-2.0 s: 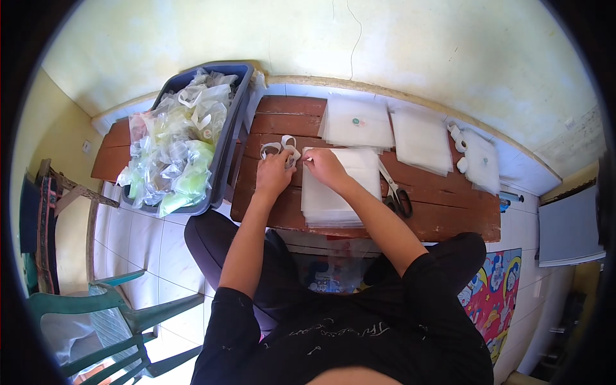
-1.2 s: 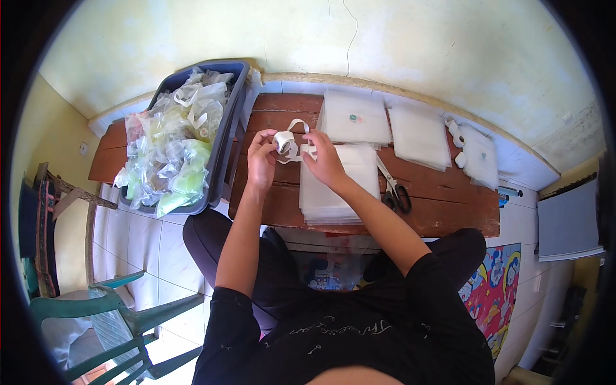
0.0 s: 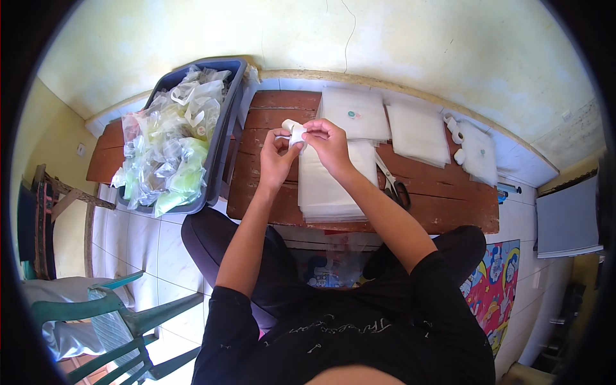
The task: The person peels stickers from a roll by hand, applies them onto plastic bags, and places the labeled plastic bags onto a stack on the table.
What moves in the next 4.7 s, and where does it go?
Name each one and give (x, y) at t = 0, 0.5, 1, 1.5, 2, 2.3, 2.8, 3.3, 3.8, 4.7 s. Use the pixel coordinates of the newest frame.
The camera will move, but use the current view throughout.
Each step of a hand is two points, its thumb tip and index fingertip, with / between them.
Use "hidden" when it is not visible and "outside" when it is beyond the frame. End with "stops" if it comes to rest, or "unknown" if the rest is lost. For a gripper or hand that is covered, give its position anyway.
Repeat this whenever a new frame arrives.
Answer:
white sticker roll strip: (295, 133) (302, 130) (307, 129) (296, 133) (296, 137) (297, 137) (283, 144) (282, 142) (284, 155) (284, 155)
round purple sticker: hidden (303, 140) (308, 138) (303, 142) (312, 141) (318, 141) (327, 140) (356, 183) (354, 190) (346, 180)
left hand: (301, 145)/(291, 135) (306, 148)/(304, 141) (307, 149)/(310, 145) (302, 146)/(305, 142) (304, 156)/(304, 152) (306, 158)/(305, 152) (285, 149)/(279, 144) (283, 146)/(265, 138) (352, 188)/(352, 191) (341, 179)/(341, 181)
right hand: (304, 135)/(304, 126) (310, 132)/(308, 130) (316, 129)/(314, 126) (310, 146)/(306, 138) (311, 157)/(309, 151) (311, 157)/(313, 154) (332, 142)/(333, 138) (359, 178)/(364, 174) (356, 184)/(363, 181) (352, 181)/(352, 181)

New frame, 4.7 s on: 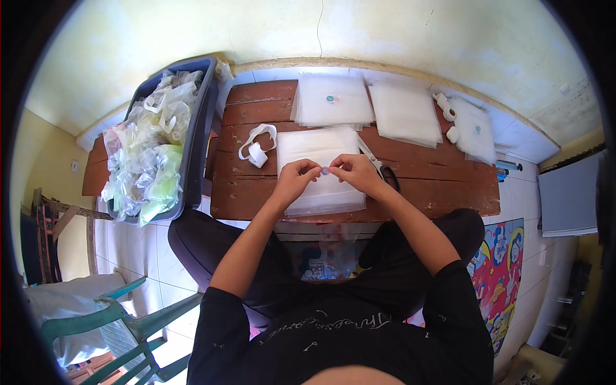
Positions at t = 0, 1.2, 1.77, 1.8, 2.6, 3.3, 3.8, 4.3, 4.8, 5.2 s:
round purple sticker: (324, 170) (325, 172) (323, 172) (323, 172) (324, 171) (330, 166) (329, 184) (328, 205) (337, 141) (342, 122)
clear plastic bag: (321, 168) (321, 168) (321, 168) (321, 168) (321, 168) (328, 163) (328, 194) (325, 199) (334, 144) (339, 124)
left hand: (320, 169)/(320, 171) (316, 184)/(320, 164) (317, 185)/(321, 171) (317, 185)/(321, 171) (318, 182)/(316, 158) (315, 170)/(311, 152) (325, 169)/(309, 135) (319, 168)/(318, 167) (286, 129)/(298, 125) (311, 126)/(298, 117)
right hand: (330, 171)/(332, 170) (328, 171)/(330, 174) (328, 170)/(330, 173) (328, 169)/(330, 173) (343, 161)/(355, 147) (359, 146)/(360, 143) (338, 170)/(339, 177) (339, 172)/(337, 173) (366, 121)/(359, 115) (376, 122)/(372, 115)

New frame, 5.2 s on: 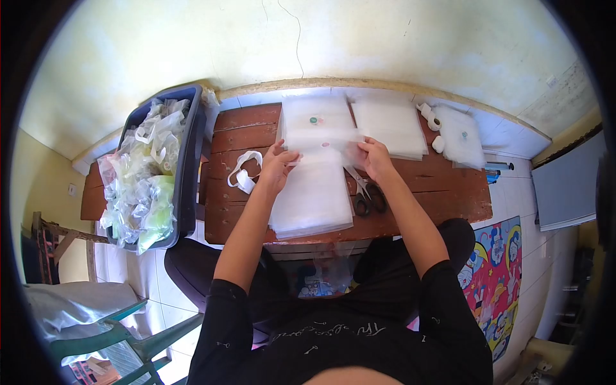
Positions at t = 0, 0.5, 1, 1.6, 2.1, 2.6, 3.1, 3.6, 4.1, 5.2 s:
white sticker roll strip: (244, 176) (244, 176) (244, 176) (244, 176) (244, 176) (246, 175) (249, 170) (263, 168) stops
round purple sticker: (325, 144) (319, 115) (314, 125) stops
clear plastic bag: (322, 145) (319, 115) (315, 121) stops
left hand: (295, 150)/(282, 141) (291, 121)/(290, 107) (299, 133)/(294, 115) (301, 147)/(295, 136) (264, 185)/(263, 179) (239, 199)/(234, 189) (251, 196)/(246, 182) (271, 177)/(268, 169) (263, 168)/(269, 168) (278, 173)/(281, 168)
right hand: (358, 141)/(355, 134) (351, 115)/(351, 106) (335, 126)/(337, 114) (320, 141)/(322, 129) (280, 182)/(279, 176) (256, 190)/(253, 179) (252, 186)/(250, 174) (277, 179)/(274, 161) (277, 177)/(272, 160) (282, 163)/(280, 156)

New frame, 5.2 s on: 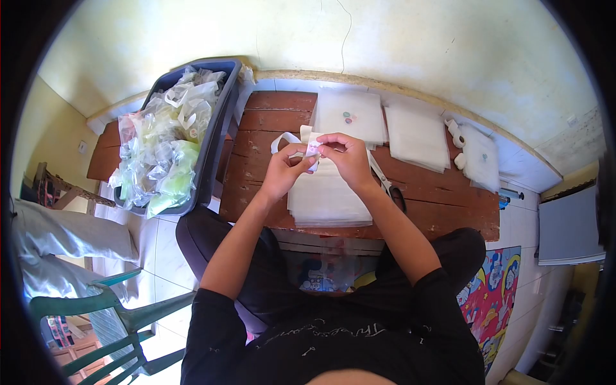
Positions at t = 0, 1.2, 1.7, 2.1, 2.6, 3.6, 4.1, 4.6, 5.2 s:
white sticker roll strip: (304, 146) (300, 144) (298, 145) (291, 143) (278, 143) (277, 159) stops
round pink sticker: (314, 148) hidden (311, 152) (314, 152) (316, 164) (342, 180) (336, 176) (336, 177) (345, 173)
left hand: (313, 158)/(316, 154) (307, 159)/(311, 154) (307, 160)/(308, 153) (293, 155)/(290, 147) (282, 159)/(273, 150) (339, 178)/(338, 175) (329, 172)/(333, 177) (329, 173)/(333, 178) (322, 184)/(323, 165)
right hand: (319, 149)/(318, 142) (315, 158)/(313, 153) (316, 155)/(316, 151) (317, 153)/(317, 150) (317, 162)/(316, 158) (344, 177)/(342, 166) (339, 181)/(341, 181) (340, 180)/(342, 181) (346, 173)/(350, 178)

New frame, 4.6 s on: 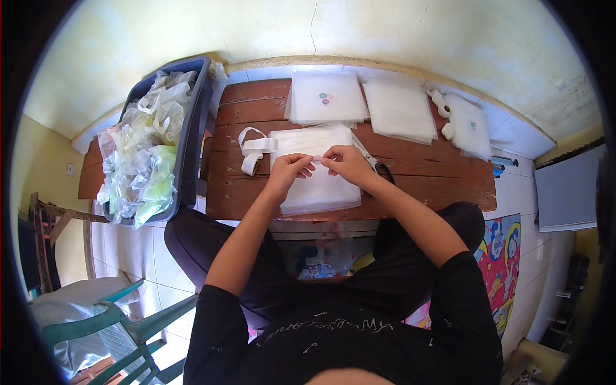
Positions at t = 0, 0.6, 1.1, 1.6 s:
round pink sticker: (317, 160) (326, 155) (315, 173) (316, 172)
left hand: (309, 157)/(314, 162) (303, 169)/(303, 149) (306, 178)/(308, 163) (305, 178)/(309, 166)

